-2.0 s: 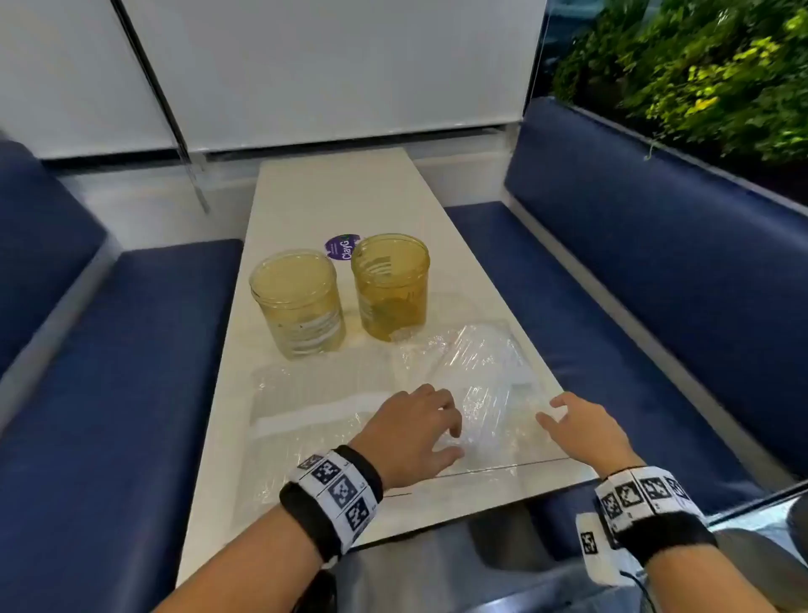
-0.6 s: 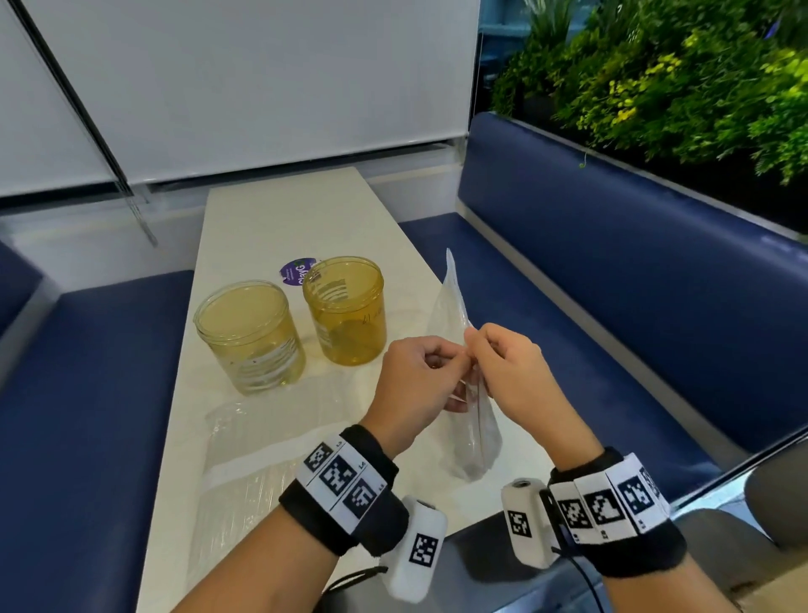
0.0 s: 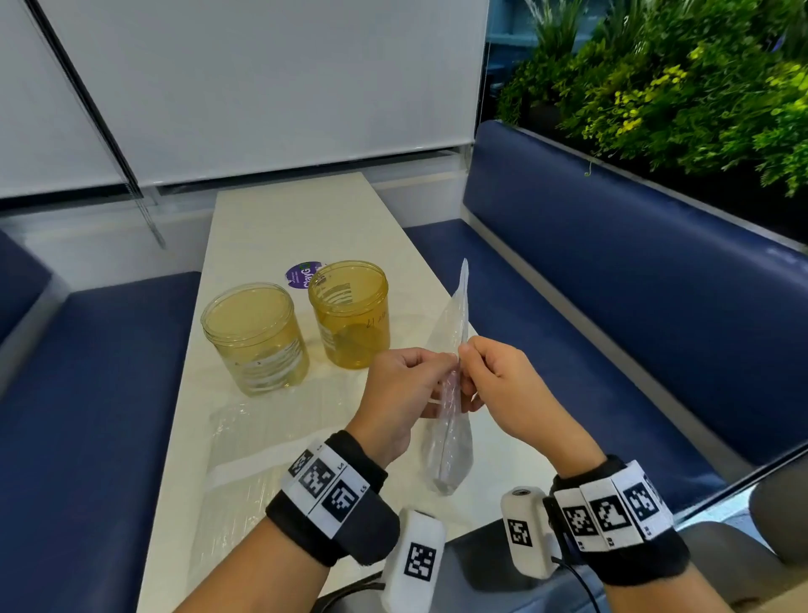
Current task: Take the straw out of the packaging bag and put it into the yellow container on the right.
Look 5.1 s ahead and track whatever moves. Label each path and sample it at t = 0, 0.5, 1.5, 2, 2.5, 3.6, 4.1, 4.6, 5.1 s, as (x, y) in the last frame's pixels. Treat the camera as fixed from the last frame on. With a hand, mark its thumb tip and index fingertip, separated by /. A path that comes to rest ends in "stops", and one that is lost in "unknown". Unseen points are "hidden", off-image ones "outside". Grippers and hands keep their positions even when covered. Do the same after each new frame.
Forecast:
clear zip bag: (449, 394) (452, 395) (453, 386) (469, 390) (469, 404) (468, 412) (460, 400) (434, 414) (420, 413)
bunch of wrapped straws: hidden hidden hidden hidden hidden (408, 294) (393, 254) (328, 181) (338, 282)
left hand: (457, 355)/(461, 374) (454, 356)/(455, 364) (406, 357)/(427, 310) (424, 366)/(432, 314) (445, 377)/(453, 319) (412, 305)/(418, 315) (426, 334)/(398, 323) (393, 374)/(371, 355) (369, 379)/(367, 350)
right hand: (462, 343)/(461, 377) (465, 346)/(465, 378) (519, 372)/(508, 370) (500, 355)/(519, 376) (484, 400)/(488, 396) (383, 336)/(415, 321) (354, 226)/(378, 242) (307, 141)/(326, 155) (321, 269)/(354, 266)

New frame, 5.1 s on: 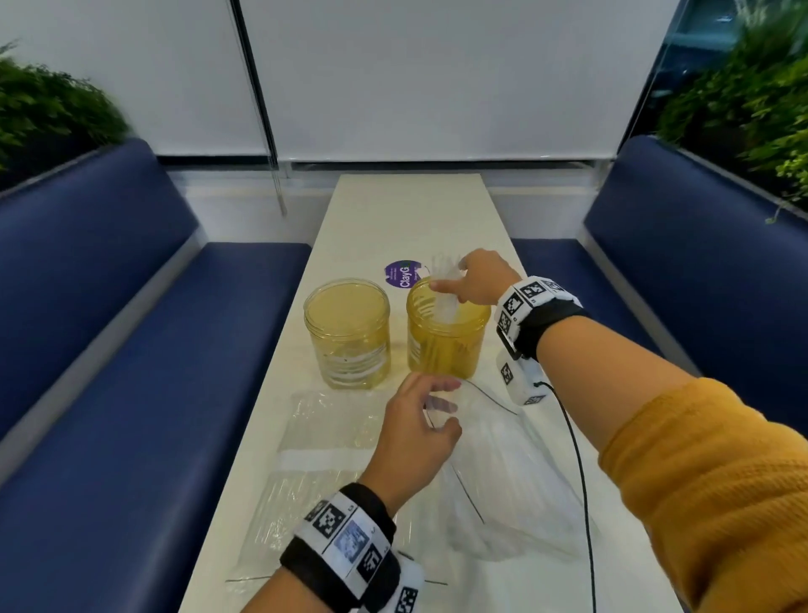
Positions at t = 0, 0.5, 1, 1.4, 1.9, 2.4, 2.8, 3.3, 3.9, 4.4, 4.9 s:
clear zip bag: (505, 478) (530, 469) (530, 477) (542, 469) (533, 486) (516, 484) (502, 484) (497, 474) (500, 475) (530, 480) (529, 479)
bunch of wrapped straws: (444, 303) (455, 316) (455, 316) (455, 316) (455, 316) (455, 316) (455, 316) hidden hidden hidden hidden
bunch of wrapped straws: hidden hidden hidden hidden (525, 379) (494, 343) (481, 336) (455, 239) (454, 304) stops
left hand: (455, 419)/(461, 388) (488, 406)/(504, 356) (505, 428)/(536, 375) (539, 447)/(534, 374) (533, 375)/(528, 361) (508, 349)/(514, 325) (512, 368)/(504, 350) (468, 406)/(460, 390) (461, 403)/(476, 385) (501, 410)/(527, 361) (511, 425)/(536, 377)
right hand: (429, 283)/(461, 286) (517, 367)/(534, 374) (544, 465)/(548, 459) (567, 441)/(560, 427) (496, 344)/(522, 351) (474, 307)/(503, 251) (461, 297)/(495, 332) (449, 176)/(470, 202) (462, 292)/(497, 277) (514, 436)/(534, 431) (546, 465)/(549, 434)

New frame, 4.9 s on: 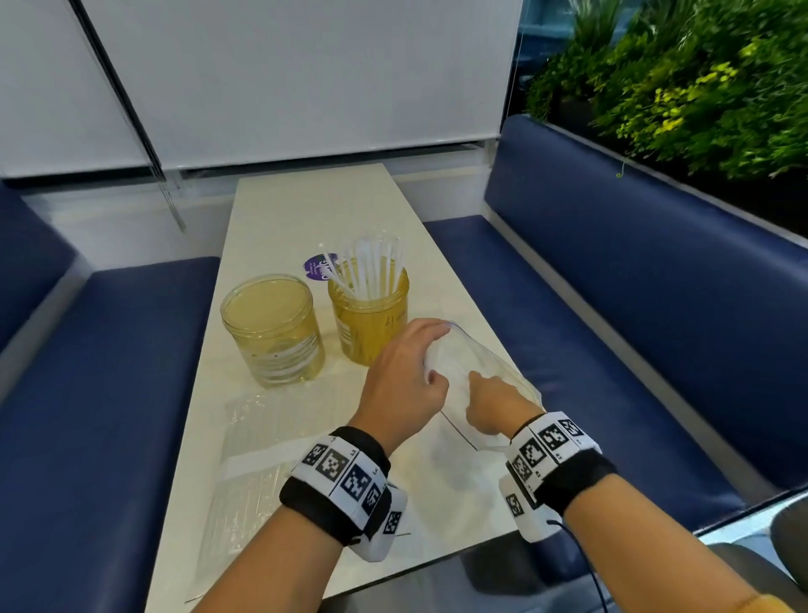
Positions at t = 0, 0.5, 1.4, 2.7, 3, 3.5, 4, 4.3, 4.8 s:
clear zip bag: (460, 415) (471, 421) (444, 414) (421, 422) (433, 420) (431, 415) (442, 427) (454, 414) (456, 406)
bunch of wrapped straws: hidden hidden (397, 290) (365, 264) (364, 271) hidden hidden hidden hidden
left hand: (437, 373)/(451, 326) (499, 393)/(461, 319) (414, 293)/(426, 293) (391, 371)/(388, 358) (397, 378)/(399, 369) (396, 395)/(403, 390) (397, 389)/(414, 361) (425, 359)/(440, 317) (432, 365)/(449, 321)
right hand: (476, 404)/(475, 379) (475, 345)/(459, 327) (362, 302)/(382, 293) (341, 255)/(359, 240) (345, 242)/(354, 203) (343, 227)/(344, 221) (348, 208)/(350, 204) (435, 323)/(446, 344) (465, 407)/(467, 392)

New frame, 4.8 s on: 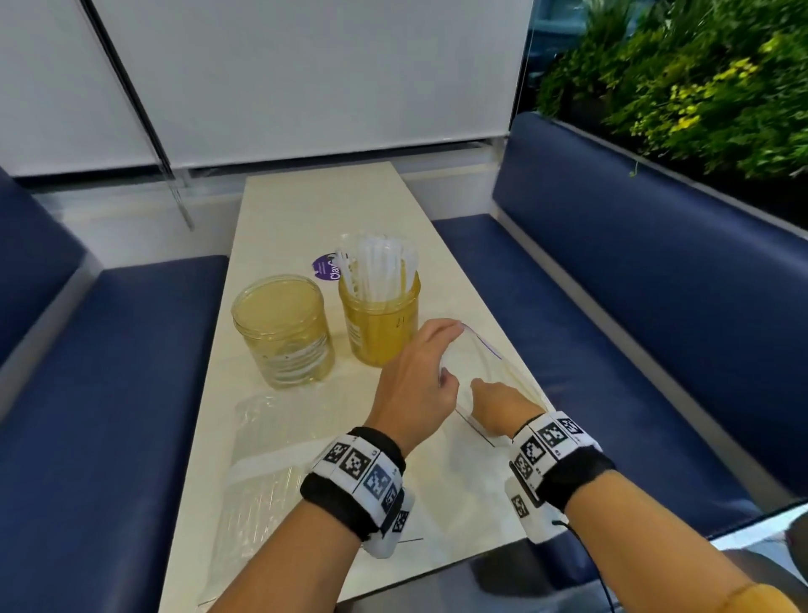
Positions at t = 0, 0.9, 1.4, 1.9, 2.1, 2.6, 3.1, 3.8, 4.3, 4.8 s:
clear zip bag: (470, 411) (484, 416) (461, 425) (465, 427) (454, 427) (442, 430) (445, 426) (473, 422) (472, 417) (490, 420)
bunch of wrapped straws: hidden (454, 326) (418, 301) (382, 195) (371, 177) (378, 264) (368, 269) hidden hidden hidden
left hand: (446, 369)/(463, 325) (458, 334)/(454, 342) (434, 309)/(443, 314) (440, 353)/(423, 344) (429, 366)/(415, 358) (404, 376)/(400, 366) (401, 372)/(410, 353) (444, 361)/(454, 307) (445, 377)/(464, 328) (494, 403)/(465, 319)
right hand: (477, 411)/(479, 395) (439, 311)/(445, 300) (380, 276)/(408, 231) (345, 143)/(355, 185) (338, 102)/(344, 156) (350, 245)/(356, 241) (374, 240)/(383, 258) (454, 380)/(475, 379) (471, 404)/(480, 400) (500, 355)/(496, 346)

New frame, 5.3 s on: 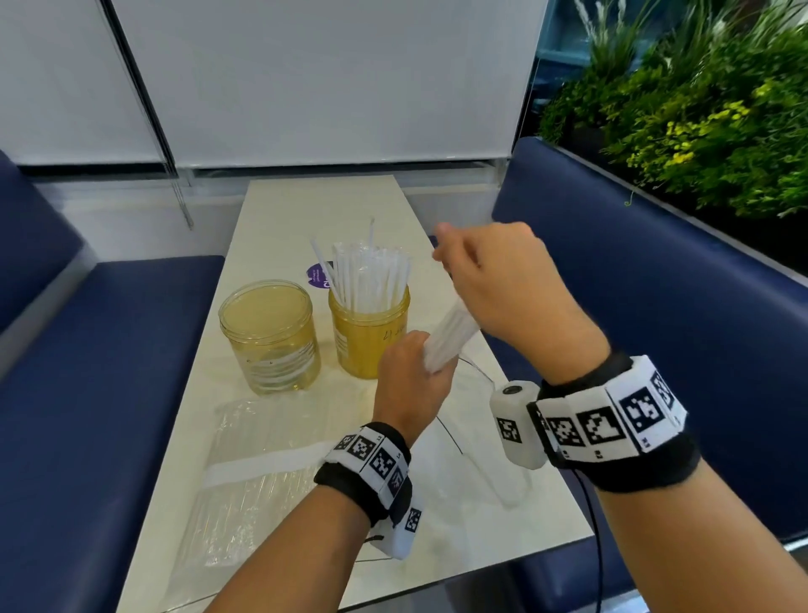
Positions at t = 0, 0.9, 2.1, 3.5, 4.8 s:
clear zip bag: (475, 440) (454, 428) (436, 440) (451, 453) (464, 453)
bunch of wrapped straws: (449, 337) (398, 213) (362, 279) hidden hidden
left hand: (457, 348)/(438, 366) (423, 367)/(410, 359) (393, 392)/(404, 378) (423, 401)/(447, 346) (431, 349)/(425, 364)
right hand: (438, 221)/(444, 271) (376, 148)/(405, 186) (351, 238)/(357, 224) (424, 434)/(435, 425) (399, 280)/(426, 304)

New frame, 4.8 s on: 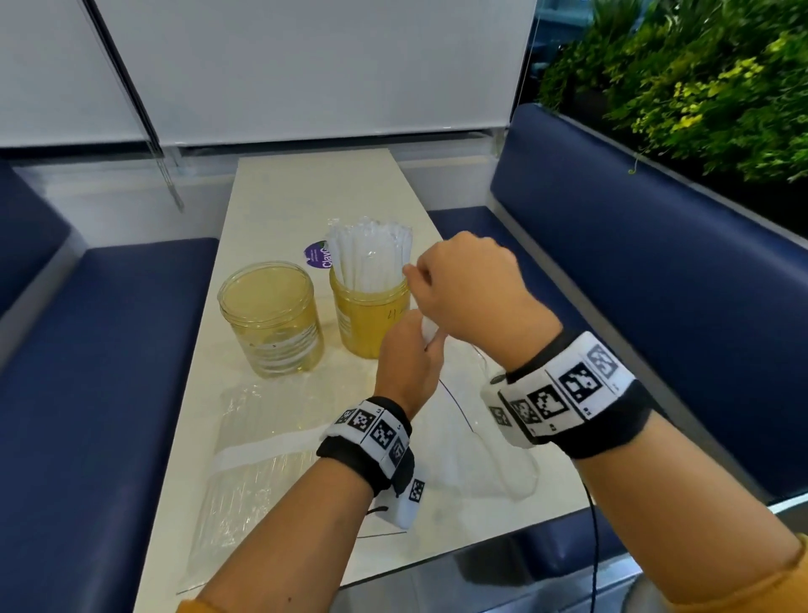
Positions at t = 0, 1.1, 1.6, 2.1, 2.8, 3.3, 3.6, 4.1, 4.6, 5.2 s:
clear zip bag: (475, 430) (465, 407) (448, 414) (452, 417) (456, 410) (463, 422) (456, 426) (467, 427) (472, 422) (455, 418)
bunch of wrapped straws: (429, 331) (375, 176) (362, 254) (365, 247) hidden hidden hidden hidden hidden hidden
left hand: (439, 327)/(433, 343) (427, 346)/(413, 338) (413, 362)/(407, 350) (411, 360)/(408, 349) (407, 368)/(418, 334) (433, 384)/(452, 324) (437, 398)/(464, 340) (439, 402)/(476, 345) (457, 404)/(450, 330) (427, 332)/(423, 349)
right hand: (406, 257)/(434, 282) (356, 94)/(368, 136) (344, 227)/(371, 245) (340, 217)/(351, 204) (375, 199)/(374, 200) (447, 396)/(464, 392) (436, 440)/(460, 418) (448, 421)/(452, 420) (467, 391)/(471, 372) (370, 250)/(372, 282)

